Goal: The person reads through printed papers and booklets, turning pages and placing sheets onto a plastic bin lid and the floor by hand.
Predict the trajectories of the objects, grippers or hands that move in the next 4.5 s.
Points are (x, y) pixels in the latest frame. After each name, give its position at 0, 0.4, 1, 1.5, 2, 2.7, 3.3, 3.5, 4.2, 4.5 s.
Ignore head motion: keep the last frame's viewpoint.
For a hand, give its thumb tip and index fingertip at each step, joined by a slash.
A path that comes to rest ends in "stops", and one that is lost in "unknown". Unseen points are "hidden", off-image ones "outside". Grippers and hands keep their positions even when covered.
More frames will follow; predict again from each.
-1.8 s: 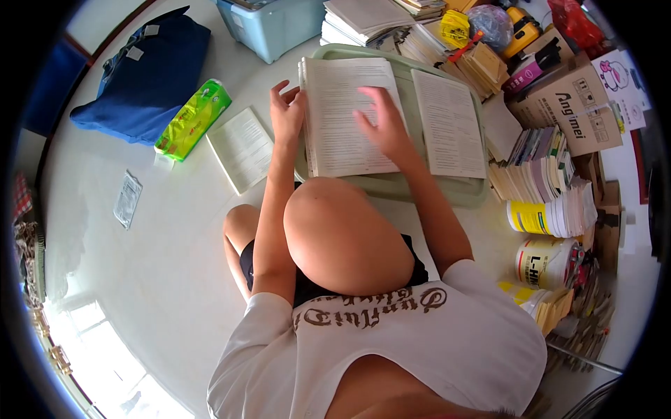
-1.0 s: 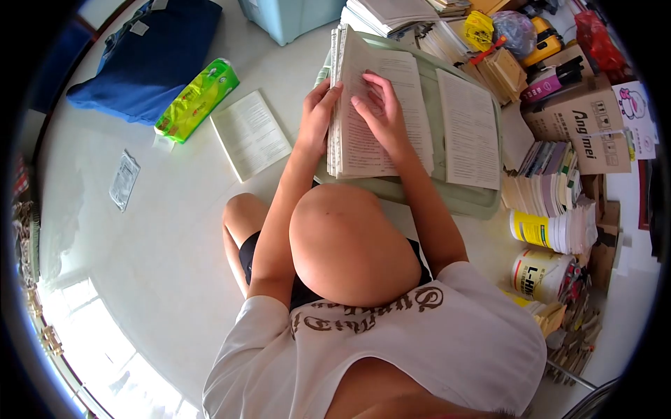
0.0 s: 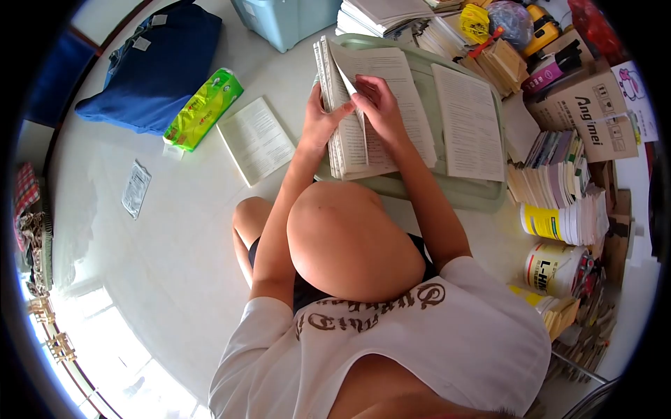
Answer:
folded printed paper sheet: (386, 109) (381, 111) (384, 112) (386, 112) (385, 112) (386, 112) (389, 100) (398, 92) (378, 110) (376, 112)
left hand: (353, 101)/(342, 82) (348, 99)/(335, 84) (341, 93)/(340, 89) (346, 93)/(343, 95) (345, 94)/(343, 97) (342, 95)/(344, 96) (344, 97)/(345, 94) (344, 94)/(346, 91) (335, 89)/(343, 90) (320, 85)/(342, 87)
right hand: (353, 96)/(359, 78) (366, 94)/(360, 95) (353, 103)/(356, 95) (350, 107)/(353, 97) (348, 109)/(352, 98) (346, 111)/(355, 96) (398, 87)/(394, 90) (421, 90)/(415, 89) (420, 100)/(427, 96) (360, 104)/(370, 92)

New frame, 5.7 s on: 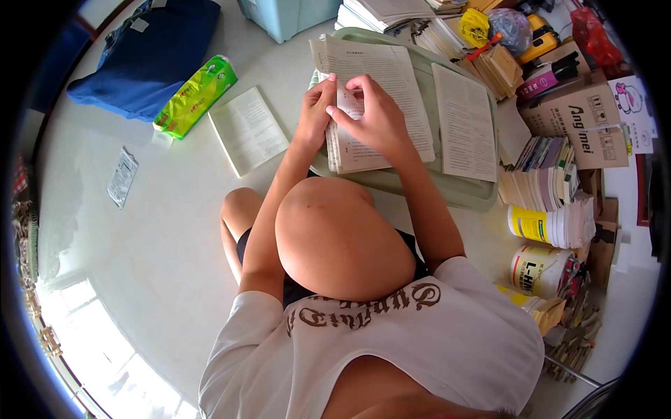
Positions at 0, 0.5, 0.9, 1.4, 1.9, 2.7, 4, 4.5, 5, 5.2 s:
folded printed paper sheet: (377, 103) (369, 101) (375, 105) (374, 106) (377, 108) (380, 106) (383, 112) (386, 112) (411, 106) (426, 108)
left hand: (331, 76)/(346, 91) (331, 78)/(344, 89) (341, 84)/(345, 91) (341, 84)/(344, 92) (343, 84)/(344, 93) (341, 84)/(344, 93) (336, 82)/(342, 87) (337, 82)/(342, 88) (347, 88)/(343, 92) (344, 87)/(343, 96)
right hand: (330, 113)/(350, 91) (339, 102)/(355, 90) (343, 100)/(354, 102) (345, 99)/(350, 101) (348, 105)/(356, 101) (348, 102)/(350, 99) (345, 108)/(355, 101) (347, 108)/(355, 101) (462, 78)/(448, 72) (509, 82)/(494, 76)

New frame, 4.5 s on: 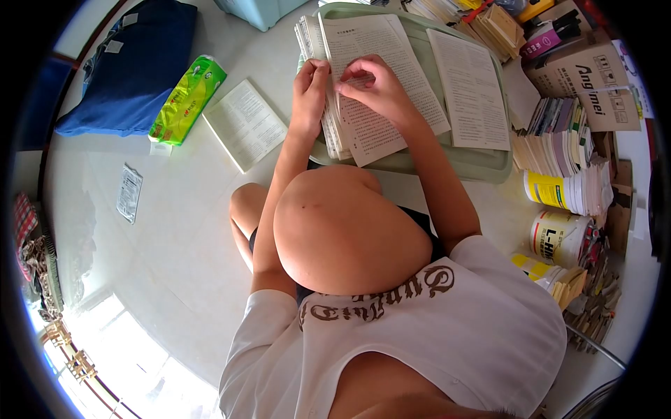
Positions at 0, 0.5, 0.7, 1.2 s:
folded printed paper sheet: (382, 88) (409, 78) (426, 78) (395, 87)
right hand: (338, 89)/(346, 80) (461, 41)/(444, 37) (513, 43)/(497, 37) (408, 58)/(402, 63)

